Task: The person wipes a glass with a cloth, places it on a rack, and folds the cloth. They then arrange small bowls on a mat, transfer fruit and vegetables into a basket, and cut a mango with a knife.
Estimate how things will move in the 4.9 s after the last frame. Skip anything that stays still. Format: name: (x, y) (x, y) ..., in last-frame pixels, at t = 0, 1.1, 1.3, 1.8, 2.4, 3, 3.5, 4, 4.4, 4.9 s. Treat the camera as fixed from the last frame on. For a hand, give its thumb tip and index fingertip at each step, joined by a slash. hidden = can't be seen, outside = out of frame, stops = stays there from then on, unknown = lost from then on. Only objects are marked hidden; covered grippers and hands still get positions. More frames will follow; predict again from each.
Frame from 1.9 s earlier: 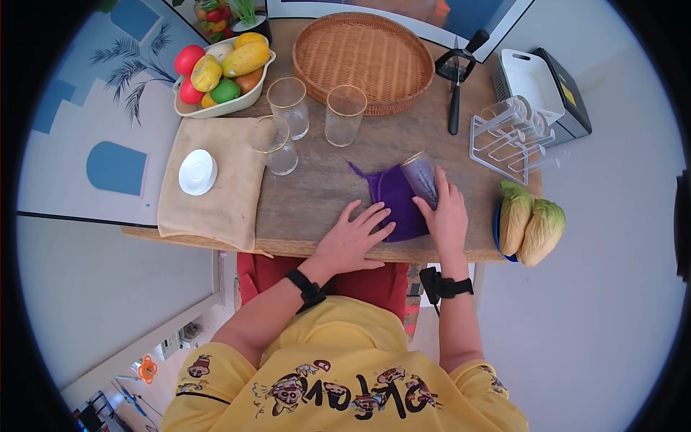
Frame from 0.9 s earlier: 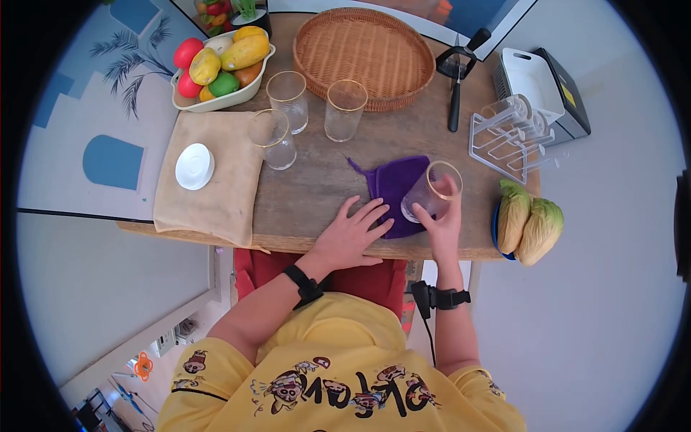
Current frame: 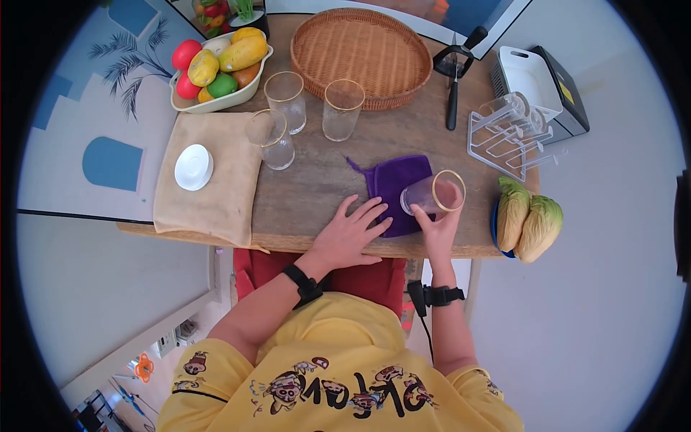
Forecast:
gold-rimmed drinking glass: (434, 195) (603, 138) (587, 132) (558, 131) (541, 128) (539, 135) stops
gold-rimmed drinking glass: (341, 109) (341, 109) (341, 109) (341, 109) (341, 109) (341, 109) (360, 105) (396, 193) (410, 177) (393, 194)
right hand: (410, 207)/(445, 182) (595, 159)/(614, 143) (589, 148)/(600, 128) (565, 139)/(567, 117) (540, 142)/(547, 110) (371, 127)/(382, 91) (343, 131)/(363, 100) (397, 219)/(415, 176) (415, 204)/(424, 164) (393, 218)/(412, 180)

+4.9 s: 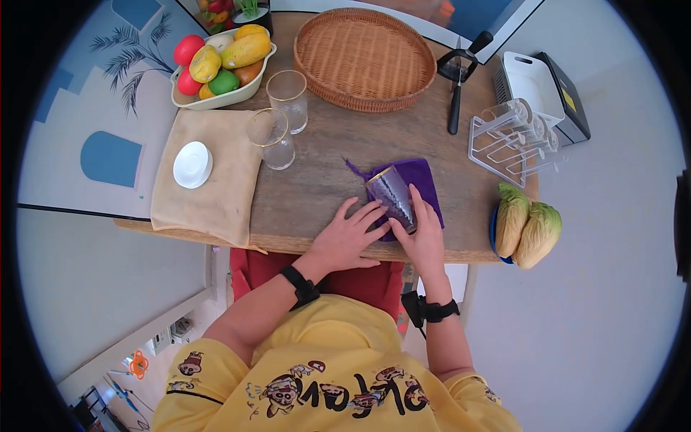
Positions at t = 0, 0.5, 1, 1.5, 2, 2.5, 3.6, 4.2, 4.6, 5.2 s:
gold-rimmed drinking glass: (393, 198) (406, 192) (418, 180) (394, 198) (408, 192) (418, 183) (408, 193) (417, 185) (398, 202) (412, 193)
right hand: (392, 222)/(413, 184) (409, 214)/(426, 184) (412, 200)/(433, 168) (393, 221)/(415, 187) (408, 214)/(428, 182) (410, 204)/(433, 173) (412, 206)/(433, 180) (413, 207)/(437, 178) (396, 221)/(419, 191) (413, 208)/(436, 184)

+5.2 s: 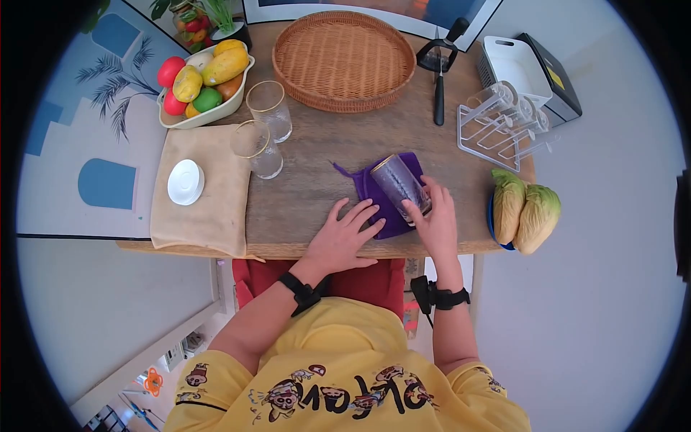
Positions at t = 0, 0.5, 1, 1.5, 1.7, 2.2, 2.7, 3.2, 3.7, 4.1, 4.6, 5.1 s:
gold-rimmed drinking glass: (401, 188) (386, 196) (408, 175) (410, 193) (416, 181) (416, 199) (445, 183) (545, 143) (525, 114) (498, 120) (498, 124) (499, 129)
right hand: (404, 204)/(425, 176) (391, 211)/(407, 183) (403, 196)/(435, 162) (390, 210)/(418, 180) (396, 200)/(427, 172) (394, 220)/(422, 189) (425, 207)/(454, 184) (545, 157)/(570, 131) (525, 116)/(544, 94) (494, 124)/(516, 95) (440, 116)/(461, 89) (255, 177)/(268, 134)

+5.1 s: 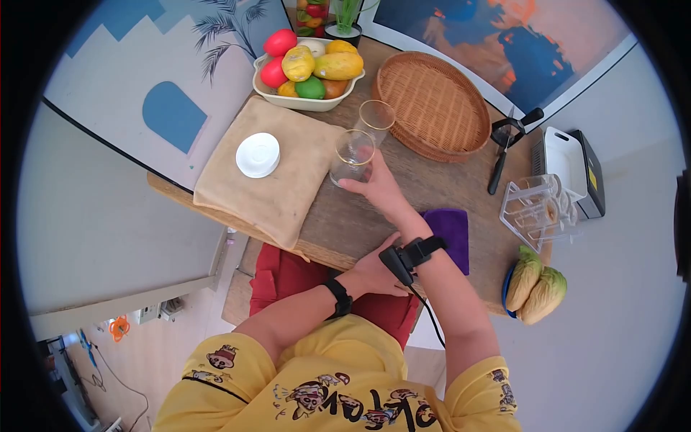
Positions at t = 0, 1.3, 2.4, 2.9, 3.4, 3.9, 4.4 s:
gold-rimmed drinking glass: (352, 159) (446, 234) (461, 229) (442, 241) (451, 242) (464, 229) (441, 239)
right hand: (339, 182)/(359, 147) (443, 259)/(465, 227) (455, 250)/(480, 233) (436, 261)/(458, 242) (447, 258)/(473, 240) (453, 249)/(479, 230) (435, 261)/(457, 241)

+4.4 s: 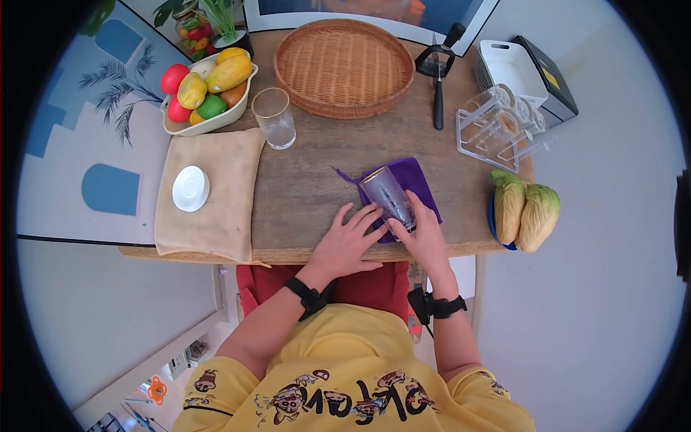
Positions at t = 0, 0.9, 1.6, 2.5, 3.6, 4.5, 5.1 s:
gold-rimmed drinking glass: (389, 198) (386, 198) (419, 200) (420, 208) (592, 158) (527, 131) (512, 145)
right hand: (391, 222)/(410, 193) (388, 223)/(409, 189) (398, 219)/(425, 184) (399, 223)/(428, 198) (587, 172)/(604, 162) (528, 140)/(544, 113) (520, 142)/(532, 116)

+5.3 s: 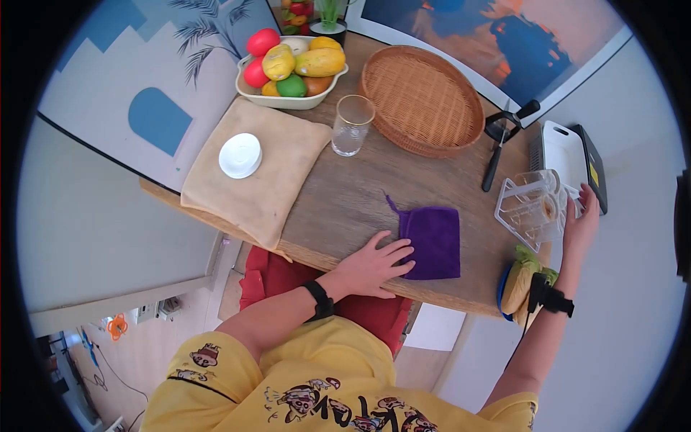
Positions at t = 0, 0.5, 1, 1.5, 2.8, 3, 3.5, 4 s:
gold-rimmed drinking glass: (351, 125) (352, 127) (419, 167) (449, 251) (450, 227) (441, 237) (446, 231) (425, 244)
right hand: (562, 201)/(577, 182) (338, 144)/(362, 115) (406, 179)/(425, 160) (428, 261)/(458, 242) (443, 252)/(467, 221) (435, 257)/(462, 230) (441, 255)/(465, 227) (422, 261)/(446, 237)

